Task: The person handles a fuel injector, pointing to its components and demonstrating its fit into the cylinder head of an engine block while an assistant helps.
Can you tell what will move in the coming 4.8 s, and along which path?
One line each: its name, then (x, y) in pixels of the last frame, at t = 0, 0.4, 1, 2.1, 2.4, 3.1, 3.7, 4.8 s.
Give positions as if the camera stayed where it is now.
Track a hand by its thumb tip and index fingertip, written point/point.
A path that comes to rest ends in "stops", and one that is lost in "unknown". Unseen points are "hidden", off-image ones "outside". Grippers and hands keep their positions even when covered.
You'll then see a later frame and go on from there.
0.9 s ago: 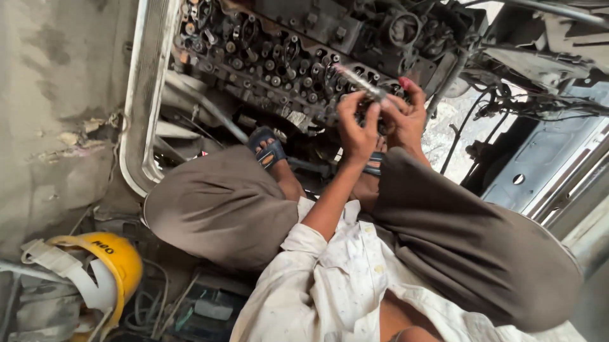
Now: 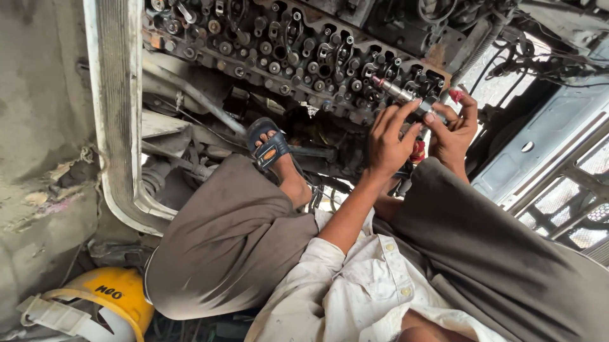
metal fuel injector: (413, 102) (405, 102) (349, 107) (361, 81) (361, 87) (370, 103) (371, 107) (351, 121)
left hand: (419, 125)/(415, 100) (412, 122)/(401, 99) (339, 107)/(336, 94) (341, 96)/(344, 95) (345, 96)/(352, 94) (351, 102)/(356, 98) (353, 92)/(361, 97) (335, 105)/(339, 119)
right hand: (428, 116)/(456, 94) (420, 119)/(449, 99) (350, 125)/(360, 93) (394, 80)/(421, 59) (395, 87)/(420, 65) (398, 114)/(419, 100) (378, 127)/(411, 106) (359, 143)/(380, 122)

